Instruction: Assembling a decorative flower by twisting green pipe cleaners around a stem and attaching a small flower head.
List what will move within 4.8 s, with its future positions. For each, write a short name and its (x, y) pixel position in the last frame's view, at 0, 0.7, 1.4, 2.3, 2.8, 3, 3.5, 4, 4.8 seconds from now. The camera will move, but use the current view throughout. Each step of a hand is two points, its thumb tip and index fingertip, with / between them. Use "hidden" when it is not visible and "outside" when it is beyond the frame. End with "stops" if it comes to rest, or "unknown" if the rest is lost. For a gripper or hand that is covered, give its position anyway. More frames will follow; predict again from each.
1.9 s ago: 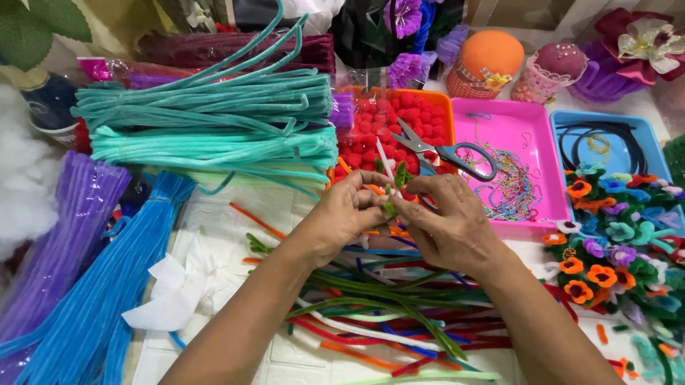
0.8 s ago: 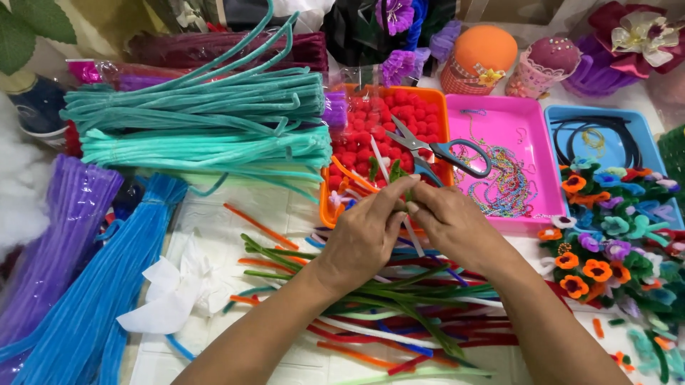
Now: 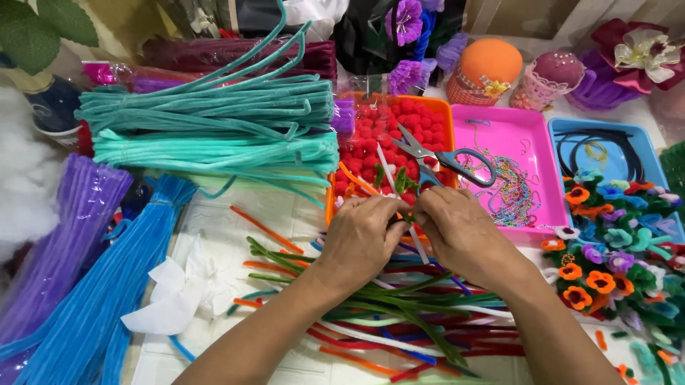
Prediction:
small folded green pipe cleaner leaf: (407, 214) (406, 205) (409, 210) (403, 201) (409, 214) (414, 221) (412, 230) (413, 229) (410, 243)
left hand: (406, 224)/(410, 210) (402, 210)/(402, 204) (401, 199)/(403, 194) (399, 196)/(397, 193) (406, 203)/(402, 195) (413, 216)/(415, 210) (409, 223)/(414, 218) (405, 225)/(407, 223) (408, 233)/(412, 227)
right hand: (419, 220)/(424, 223) (418, 207)/(420, 216) (419, 202)/(413, 210) (405, 213)/(404, 202) (414, 225)/(417, 240) (416, 230)/(423, 241) (419, 234)/(414, 238) (424, 233)/(417, 236) (416, 247)/(422, 267)

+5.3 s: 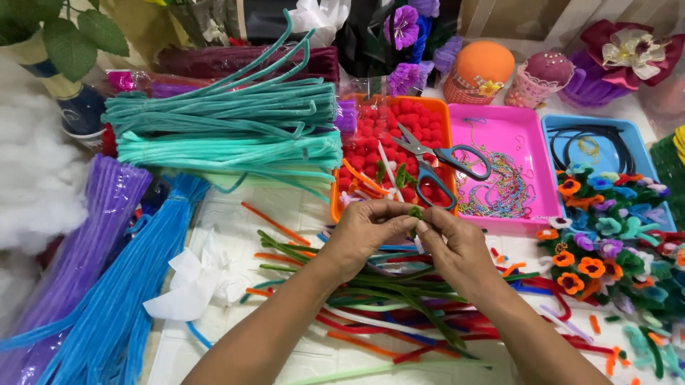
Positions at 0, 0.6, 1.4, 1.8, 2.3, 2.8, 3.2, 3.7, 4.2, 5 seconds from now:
left hand: (414, 219)/(417, 208) (413, 219)/(413, 205) (414, 209)/(413, 207) (410, 203)/(414, 218) (430, 229)/(434, 203) (420, 218)/(421, 211) (414, 211)/(415, 207) (409, 208)/(410, 201) (413, 217)/(418, 213) (410, 210)/(413, 207)
right hand: (422, 223)/(417, 237) (422, 224)/(418, 241) (422, 227)/(419, 242) (424, 224)/(421, 241) (431, 221)/(420, 237) (423, 220)/(421, 246) (426, 224)/(425, 227) (435, 216)/(424, 220) (434, 217)/(424, 227) (428, 217)/(419, 226)

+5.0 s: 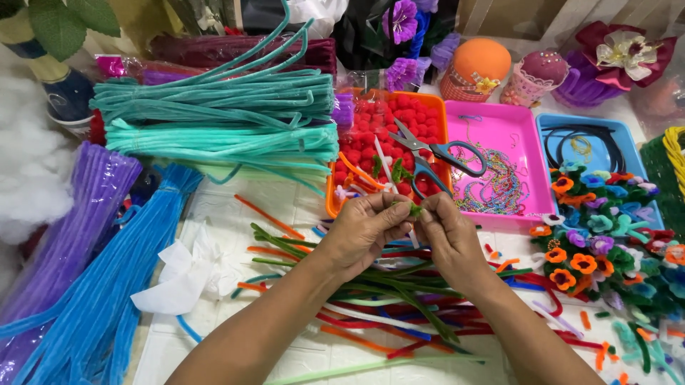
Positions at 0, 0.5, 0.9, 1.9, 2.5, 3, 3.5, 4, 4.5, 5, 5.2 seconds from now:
small folded green pipe cleaner leaf: (415, 211) (405, 208) (413, 212) (414, 203) (416, 204) (418, 205) (423, 219) (428, 252) (412, 255) (400, 260) (406, 258)
left hand: (407, 205)/(410, 202) (402, 197)/(401, 198) (411, 204)/(409, 203) (409, 201)/(408, 199) (423, 212)/(418, 207) (431, 214)/(426, 196) (424, 233)/(422, 238) (425, 263)/(429, 258) (407, 263)/(400, 266) (399, 268)/(393, 273) (405, 261)/(401, 267)
right hand: (424, 213)/(415, 221) (406, 221)/(406, 221) (418, 219)/(417, 218) (418, 214)/(415, 194) (425, 215)/(422, 219) (424, 213)/(418, 223) (422, 227)/(416, 216) (432, 255)/(444, 262) (429, 245)/(420, 272) (405, 262)/(399, 274) (409, 251)/(410, 267)

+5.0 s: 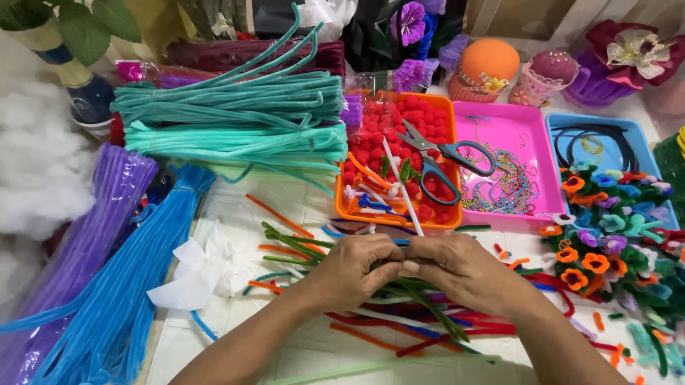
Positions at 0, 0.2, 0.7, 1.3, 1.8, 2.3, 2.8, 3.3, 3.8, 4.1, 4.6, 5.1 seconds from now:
small folded green pipe cleaner leaf: (407, 257) (412, 255) (404, 244) (401, 244) (397, 237) (399, 239) (401, 242) (401, 244) (397, 239) (378, 196) (411, 178) (411, 175)
small twisted green pipe cleaner leaf: (406, 170) (406, 170) (406, 170) (406, 170) (406, 170) (406, 170) (406, 170) (397, 167) (388, 164) (420, 181) (420, 191) (422, 206)
left hand: (405, 264)/(400, 269) (412, 257)/(408, 263) (401, 249)/(398, 247) (398, 246)/(397, 251) (395, 242)/(394, 245) (395, 246)/(394, 242) (397, 250)/(395, 243) (396, 250)/(394, 244) (392, 242)/(394, 242) (378, 207)/(374, 208) (411, 187)/(403, 183) (373, 189)/(388, 176)
right hand: (411, 258)/(406, 271) (416, 249)/(417, 264) (412, 229)/(408, 249) (407, 235)/(407, 252) (402, 234)/(404, 244) (423, 173)/(406, 144) (409, 170)/(397, 165) (387, 171)/(391, 168) (390, 171)/(390, 164) (424, 186)/(420, 183) (423, 202)/(430, 200) (453, 180)/(453, 173)

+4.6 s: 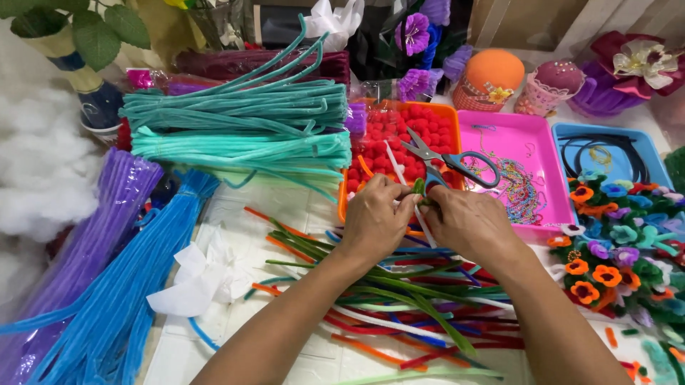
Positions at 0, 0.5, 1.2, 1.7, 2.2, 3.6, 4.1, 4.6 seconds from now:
small twisted green pipe cleaner leaf: (427, 201) (428, 215) stops
small white flower head with orange center: (396, 200) (396, 200) (407, 192) (425, 204) (419, 195) (285, 210) (324, 213) (332, 224)
left hand: (417, 197)/(409, 193) (379, 198)/(394, 186) (394, 194)/(399, 189) (413, 208)/(427, 199) (408, 201)/(410, 197) (297, 227)/(311, 219) (331, 225)/(336, 222) (330, 229)/(333, 218)
right hand: (430, 213)/(437, 211) (461, 191)/(460, 184) (460, 178)/(461, 170) (430, 204)/(440, 215) (435, 199)/(439, 199) (390, 240)/(378, 211) (390, 282)/(398, 283) (422, 291)/(428, 287)

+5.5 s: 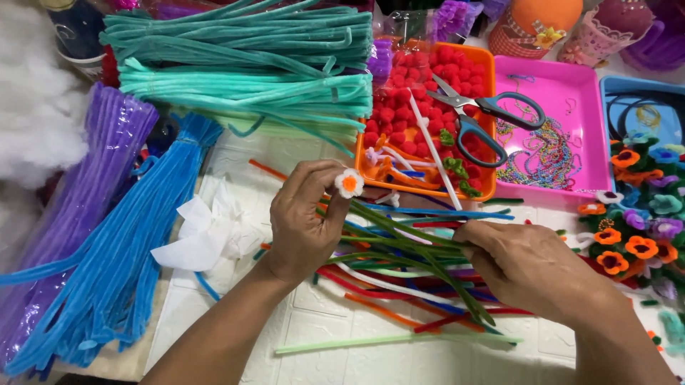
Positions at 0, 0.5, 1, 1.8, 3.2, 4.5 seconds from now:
small white flower head with orange center: (349, 183) (347, 182) (360, 187) (394, 181) (456, 158) (436, 143)
long olive green pipe cleaner: hidden hidden (405, 233) (431, 216) (474, 180) (582, 223)
left hand: (342, 184)/(350, 172) (342, 185)/(348, 172) (359, 192)/(359, 184) (399, 198)/(393, 196) (453, 171)/(453, 156) (427, 150)/(426, 150)
right hand: (474, 252)/(464, 246) (470, 258)/(463, 259) (428, 247)/(433, 243) (429, 241)/(422, 208) (486, 171)/(486, 184) (449, 192)/(454, 199)

